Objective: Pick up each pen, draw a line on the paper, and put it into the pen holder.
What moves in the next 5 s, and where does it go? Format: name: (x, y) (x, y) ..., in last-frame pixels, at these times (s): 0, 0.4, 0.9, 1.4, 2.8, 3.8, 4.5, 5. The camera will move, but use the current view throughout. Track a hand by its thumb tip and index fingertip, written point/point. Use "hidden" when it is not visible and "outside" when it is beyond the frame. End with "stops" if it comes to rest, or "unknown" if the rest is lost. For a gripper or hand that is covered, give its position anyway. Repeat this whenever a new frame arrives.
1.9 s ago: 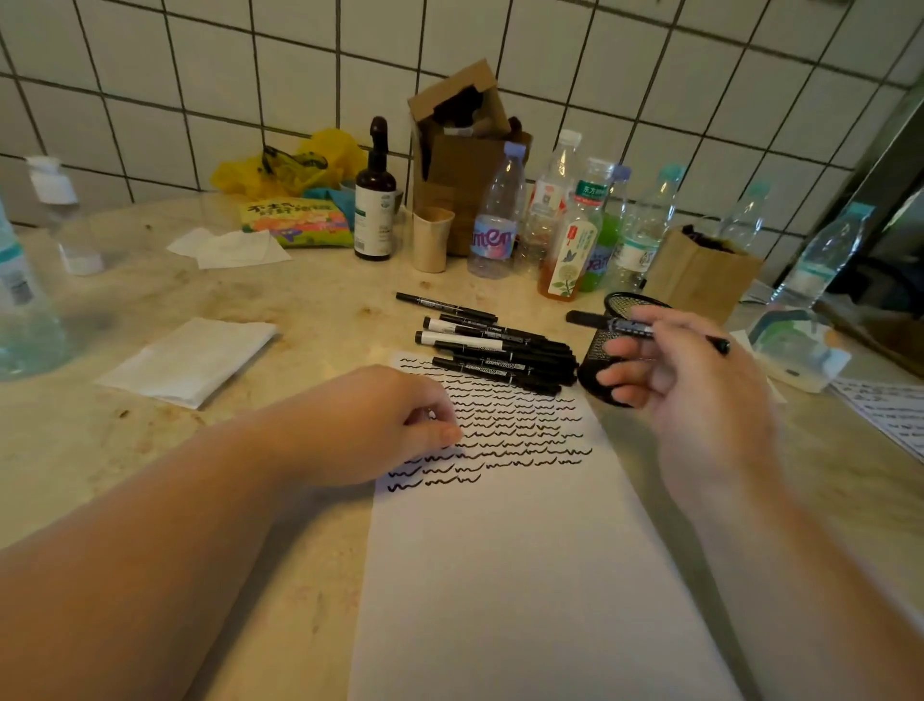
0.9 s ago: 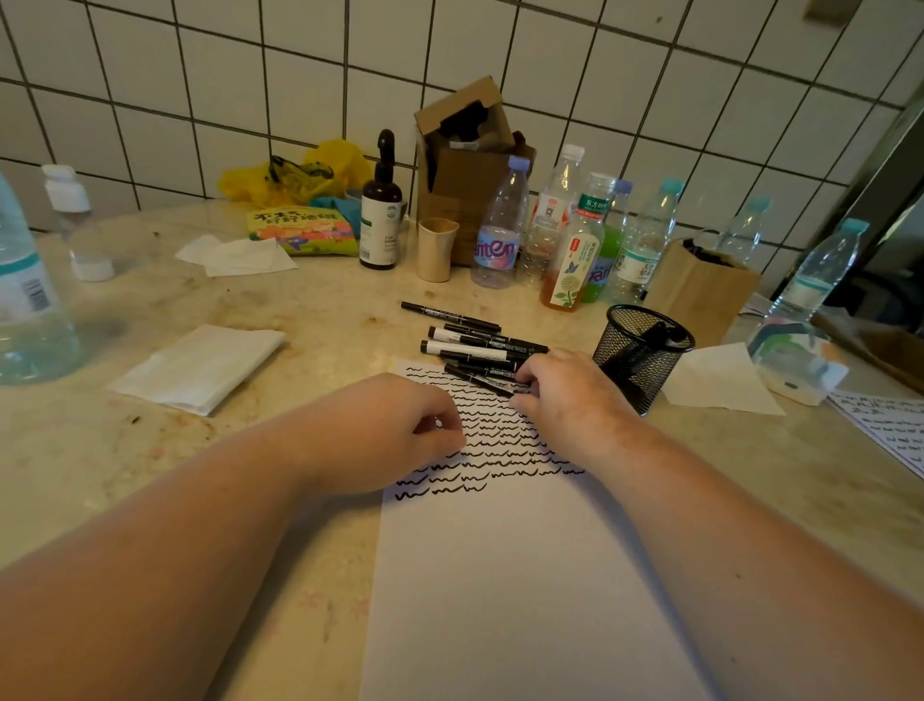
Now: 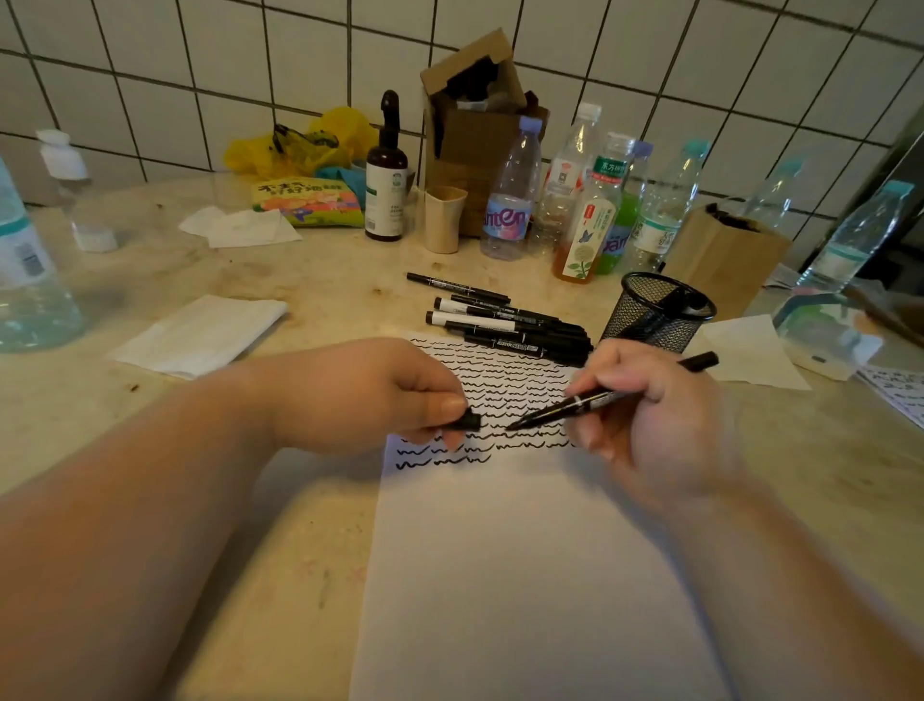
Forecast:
black marker pen: (612, 395) (594, 411) (580, 416) (611, 401) (563, 396) (663, 306) stops
left hand: (476, 404)/(471, 445) (466, 394)/(455, 398) (463, 387)/(463, 392) (472, 390)/(465, 393) (475, 381)/(482, 410) (467, 405)/(465, 412) (468, 394)/(469, 402) (464, 391)/(470, 398)
right hand: (591, 376)/(568, 393) (557, 402)/(555, 418) (541, 410)/(540, 429) (576, 391)/(570, 407) (554, 382)/(538, 387) (683, 242)/(706, 213) (536, 346)/(545, 321) (533, 347)/(539, 344)

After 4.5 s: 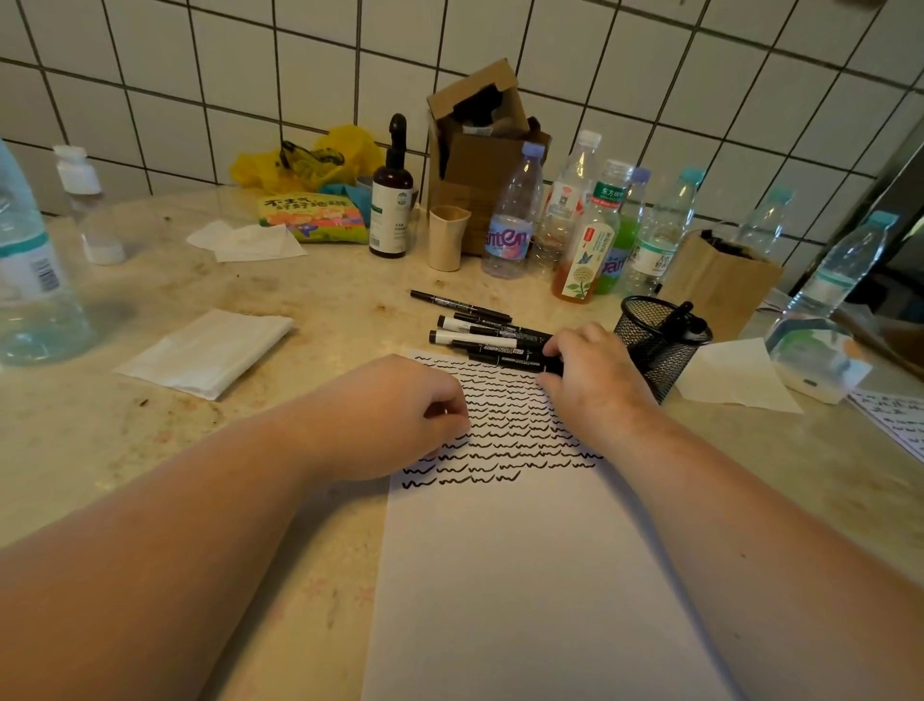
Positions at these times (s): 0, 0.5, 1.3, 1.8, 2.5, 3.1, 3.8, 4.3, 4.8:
black marker pen: (510, 354) (507, 362) (570, 418) (628, 419) (607, 434) (623, 428) (608, 411) (563, 423) (573, 398)
left hand: (473, 414)/(473, 421) (469, 411)/(475, 418) (513, 429)/(506, 440) (484, 384)/(482, 410) (478, 409)/(468, 434) (478, 411)/(479, 426) (486, 414)/(493, 418) (489, 417)/(479, 434) (489, 395)/(492, 407)
right hand: (537, 366)/(546, 342) (536, 368)/(541, 364) (556, 382)/(522, 410) (584, 396)/(573, 425) (566, 426)/(566, 444) (593, 423)/(584, 437) (592, 391)/(564, 402) (552, 423)/(535, 417) (552, 394)/(543, 391)

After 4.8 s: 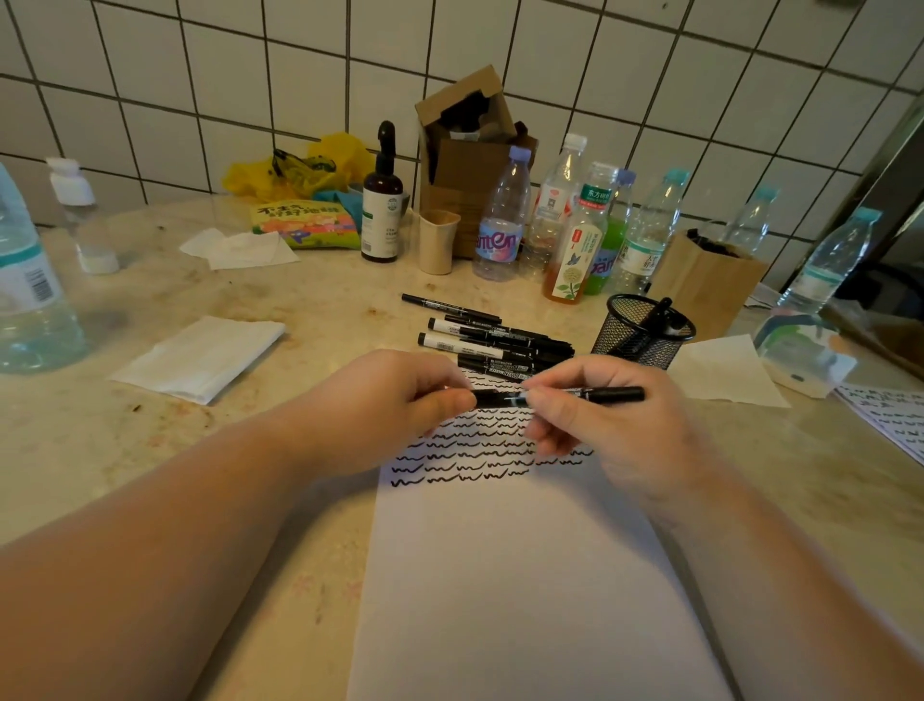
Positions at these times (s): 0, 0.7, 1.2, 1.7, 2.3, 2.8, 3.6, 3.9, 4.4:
black marker pen: (556, 396) (649, 330) hidden hidden hidden hidden hidden hidden hidden
black marker pen: (510, 371) (510, 371) (512, 376) (533, 380) (632, 386) (620, 434) (629, 439) (643, 430) (614, 413)
left hand: (475, 394)/(478, 407) (468, 395)/(466, 406) (467, 398)/(465, 403) (478, 408)/(475, 408) (452, 392)/(439, 433) (466, 412)/(450, 433) (465, 410)/(442, 437) (464, 410)/(444, 436) (478, 418)/(473, 427)
right hand: (535, 392)/(526, 389) (648, 272)/(665, 253) (525, 389)/(534, 378) (527, 385)/(538, 402) (600, 365)/(586, 390) (579, 427)/(582, 445) (586, 430)/(600, 453) (599, 417)/(609, 441) (622, 391)/(581, 402)

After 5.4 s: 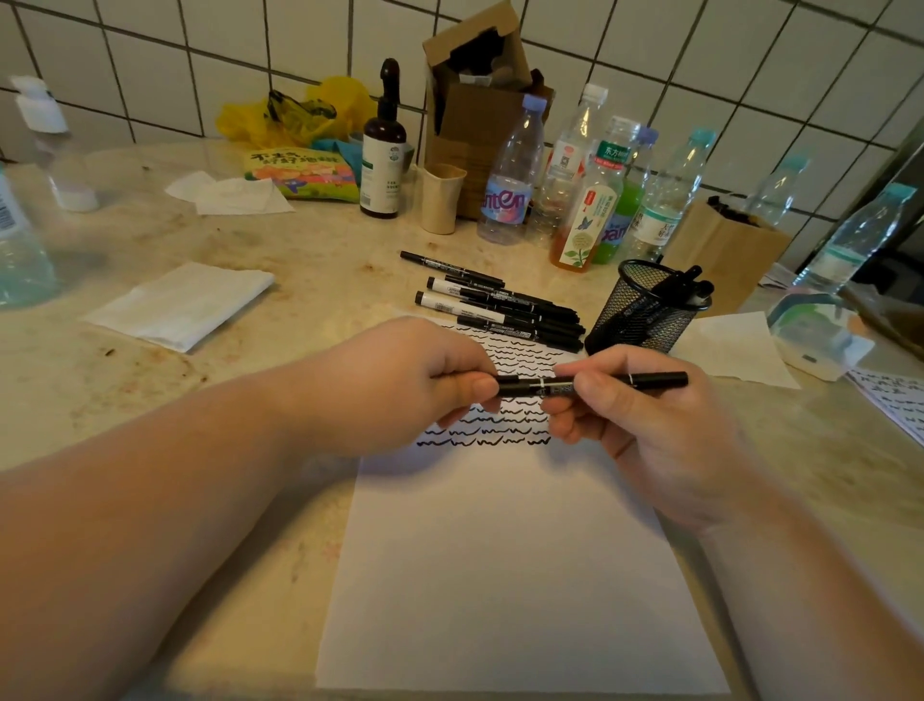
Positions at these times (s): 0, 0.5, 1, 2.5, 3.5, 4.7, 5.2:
black marker pen: (585, 384) (681, 311) (741, 269) hidden hidden hidden hidden
black marker pen: (518, 332) (518, 332) (518, 332) (582, 336) (662, 410) (661, 412) (680, 404)
left hand: (499, 375)/(504, 403) (452, 372)/(483, 370) (449, 376)/(477, 385) (503, 385)/(508, 378) (465, 390)/(450, 397) stops
right hand: (586, 376)/(559, 367) (685, 303)/(657, 295) (737, 253)/(713, 261) (533, 344)/(540, 352) (616, 396)/(614, 417) (618, 398)/(613, 419) (636, 388)/(627, 411)

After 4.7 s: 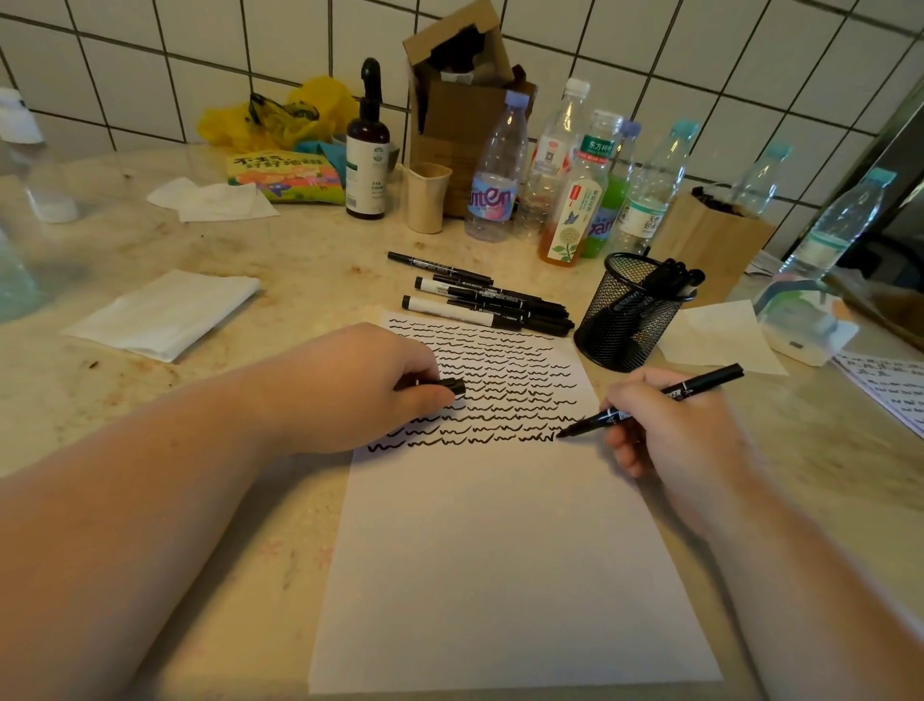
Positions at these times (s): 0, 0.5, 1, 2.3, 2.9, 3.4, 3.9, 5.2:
black marker pen: (650, 403) (668, 395) (614, 388) (554, 387) (689, 259) hidden hidden hidden
white whiteboard marker: (462, 314) (462, 314) (462, 314) (462, 314) (462, 314) (457, 310) (460, 306) (642, 358)
left hand: (455, 387)/(438, 396) (454, 389)/(441, 396) (471, 392)/(476, 391) (491, 384)/(495, 376) (460, 373)/(472, 349) (455, 365)/(467, 354) (453, 362)/(462, 357) (483, 358)/(472, 377)
right hand: (607, 391)/(603, 413) (625, 381)/(616, 404) (624, 368)/(574, 374) (577, 385)/(553, 379) (697, 231)/(680, 241) (507, 302)/(501, 291) (477, 323)/(485, 320) (594, 338)/(580, 373)

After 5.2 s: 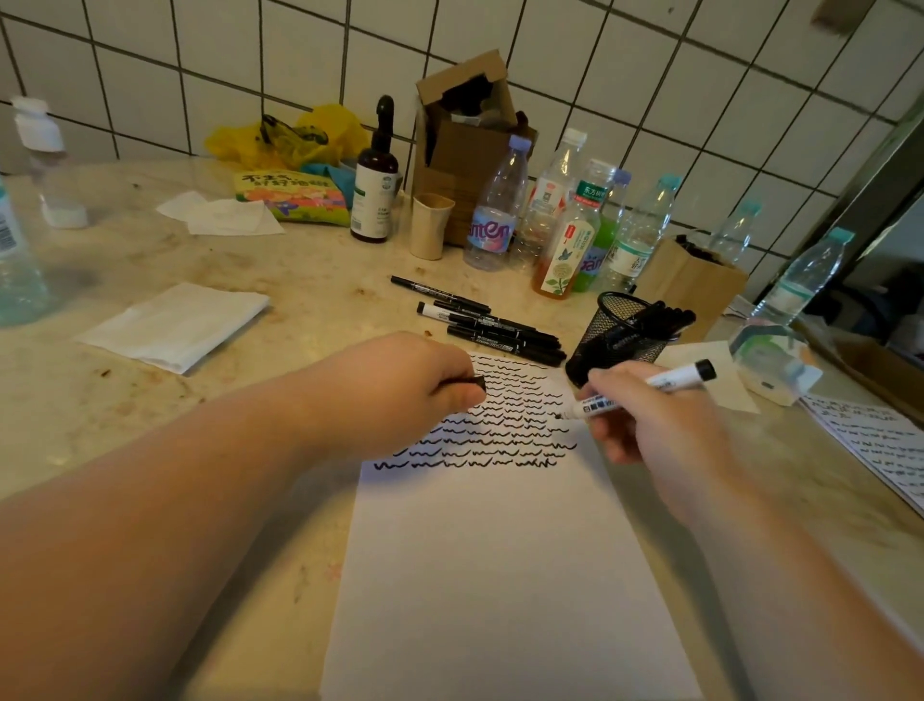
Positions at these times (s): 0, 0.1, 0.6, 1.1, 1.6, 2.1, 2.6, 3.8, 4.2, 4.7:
white whiteboard marker: (635, 393) (642, 410) (641, 430) (637, 433) (645, 431) (657, 420) (588, 414) (547, 373) (700, 289) (643, 302)
left hand: (488, 386)/(476, 403) (469, 392)/(457, 402) (460, 412)/(443, 419) (458, 412)/(444, 419) (459, 414)/(443, 420) (463, 413)/(451, 420) (477, 413)/(467, 420) (476, 374)/(482, 389) (469, 384)/(472, 382) (466, 386)/(465, 393)
right hand: (590, 372)/(576, 404) (597, 384)/(584, 417) (600, 417)/(598, 443) (596, 421)/(592, 444) (608, 422)/(595, 439) (615, 385)/(614, 419) (600, 401)/(573, 401) (552, 349)/(550, 369) (740, 273)/(707, 280) (662, 261)/(667, 263)

